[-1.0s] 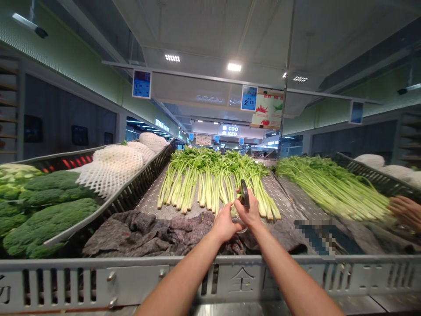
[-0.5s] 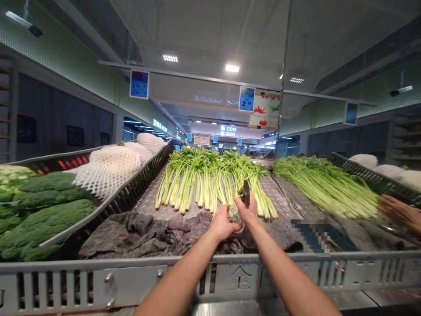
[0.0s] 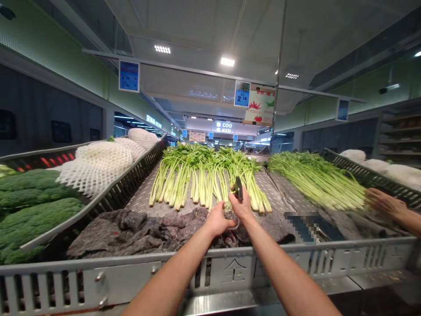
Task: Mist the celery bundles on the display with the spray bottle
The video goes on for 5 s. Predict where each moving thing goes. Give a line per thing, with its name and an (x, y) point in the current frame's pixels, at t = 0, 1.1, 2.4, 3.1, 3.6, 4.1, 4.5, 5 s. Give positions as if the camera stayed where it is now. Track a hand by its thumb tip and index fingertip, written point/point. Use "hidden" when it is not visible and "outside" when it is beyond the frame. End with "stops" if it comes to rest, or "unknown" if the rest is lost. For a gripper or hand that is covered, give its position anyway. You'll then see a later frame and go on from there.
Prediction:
clear spray bottle with black trigger: (232, 205) (237, 204) (216, 205) (184, 200) (184, 204) (210, 190) (219, 195) (220, 202)
left hand: (235, 224)/(227, 203) (236, 222)/(227, 201) (216, 224)/(210, 206) (187, 219)/(184, 202) (186, 222)/(183, 203) (215, 210)/(206, 190) (221, 214)/(214, 195) (223, 221)/(217, 201)
right hand: (231, 195)/(232, 189) (237, 192)/(239, 187) (213, 194)/(215, 187) (181, 190)/(184, 181) (178, 192)/(180, 185) (207, 180)/(208, 177) (217, 188)/(219, 181) (217, 192)/(219, 188)

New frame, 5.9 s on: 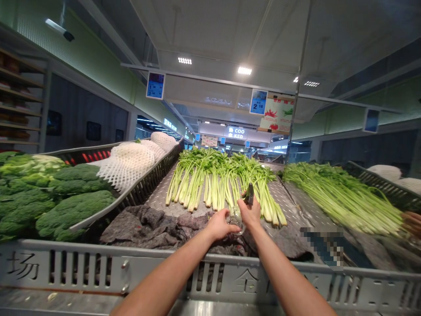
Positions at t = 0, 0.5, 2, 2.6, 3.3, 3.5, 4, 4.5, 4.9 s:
clear spray bottle with black trigger: (241, 212) (226, 195) (190, 185) (186, 182) (166, 174) (163, 172) (166, 181) stops
dark grey-brown cloth: (176, 228) (176, 228) (190, 233) (184, 236) (170, 241) (163, 247) (173, 239) (175, 237) (187, 239)
left hand: (240, 230)/(231, 213) (229, 215)/(220, 195) (197, 196)/(188, 183) (194, 191)/(185, 181) (175, 186)/(167, 175) (174, 185)/(166, 174) (175, 193)/(167, 180) (175, 192)/(168, 180) (176, 193)/(170, 181)
right hand: (242, 199)/(244, 194) (233, 197)/(239, 186) (235, 229)/(232, 226) (205, 228)/(196, 216) (187, 245)/(178, 234) (161, 233)/(155, 221) (232, 243)/(223, 241) (215, 257)/(204, 239) (265, 251)/(257, 246)

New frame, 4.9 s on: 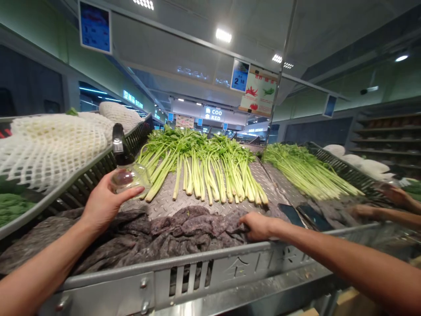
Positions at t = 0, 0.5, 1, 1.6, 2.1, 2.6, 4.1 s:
clear spray bottle with black trigger: (127, 171) (134, 173) (134, 173) (218, 176) (242, 197) (245, 201) (238, 197)
dark grey-brown cloth: (164, 239) (173, 236) (174, 232) (149, 241) stops
left hand: (143, 186)/(132, 170) (149, 184)/(137, 173) (151, 184)/(138, 177) (226, 194)/(212, 174) (249, 220)/(232, 191) (249, 224)/(234, 194) (243, 219)/(227, 192)
right hand: (252, 234)/(242, 229) (249, 240)/(241, 235) (242, 234)/(242, 242) (223, 181)/(224, 159) (246, 181)/(244, 175) unknown

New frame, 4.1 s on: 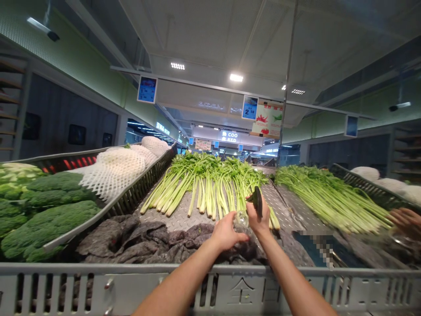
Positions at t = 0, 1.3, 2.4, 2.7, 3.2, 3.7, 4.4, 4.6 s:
clear spray bottle with black trigger: (245, 217) (257, 220) (248, 219) (248, 221) (246, 227) (243, 229) (239, 225) (234, 208)
left hand: (250, 239)/(236, 212) (245, 241)/(244, 219) (233, 224)/(231, 210) (217, 203)/(210, 191) (218, 218)/(215, 208) (217, 223)/(215, 212) (219, 219)/(218, 208) (227, 223)/(222, 208)
right hand: (250, 202)/(249, 198) (262, 203)/(261, 200) (249, 203)/(247, 199) (248, 206)/(246, 200) (246, 207)/(243, 203) (240, 211)/(239, 206) (238, 209)/(238, 201) (235, 195)/(236, 190)

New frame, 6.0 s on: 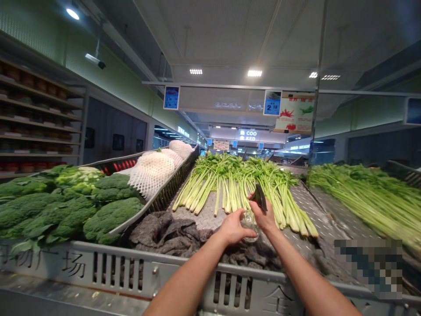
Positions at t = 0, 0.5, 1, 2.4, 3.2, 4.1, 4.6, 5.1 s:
clear spray bottle with black trigger: (252, 216) (225, 196) (210, 209) (242, 203) (250, 207) (265, 212) (274, 210) (279, 214)
left hand: (256, 238)/(246, 213) (230, 216)/(218, 193) (214, 225)/(209, 203) (246, 217)/(238, 197) (251, 223)/(244, 201) (269, 231)/(260, 207) (278, 231)/(268, 206) (284, 236)/(271, 210)
right hand: (250, 201)/(248, 197) (226, 182)/(226, 178) (208, 191)/(208, 188) (242, 189)/(241, 184) (252, 192)/(252, 188) (266, 199)/(265, 194) (275, 199)/(274, 193) (281, 200)/(280, 197)

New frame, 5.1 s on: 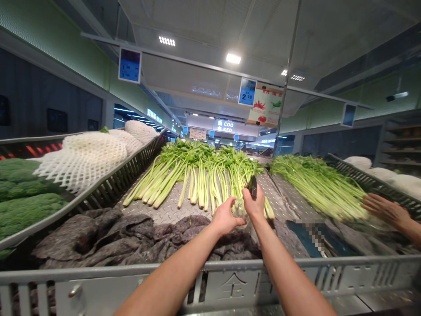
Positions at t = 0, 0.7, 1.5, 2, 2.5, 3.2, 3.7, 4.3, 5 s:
clear spray bottle with black trigger: (243, 203) (244, 204) (244, 203) (239, 208) (229, 197) (222, 204) (216, 207) stops
left hand: (246, 224)/(237, 199) (245, 223)/(236, 199) (229, 212)/(227, 193) (213, 199)/(208, 191) (210, 196)/(206, 191) (201, 192)/(198, 188) (201, 192)/(199, 188) (201, 192)/(197, 189) (177, 189)/(177, 187)
right hand: (245, 189)/(245, 186) (248, 190)/(249, 186) (249, 189)/(251, 183) (241, 191)/(241, 184) (230, 184)/(230, 179) (223, 188)/(224, 181) (218, 191)/(217, 184) stops

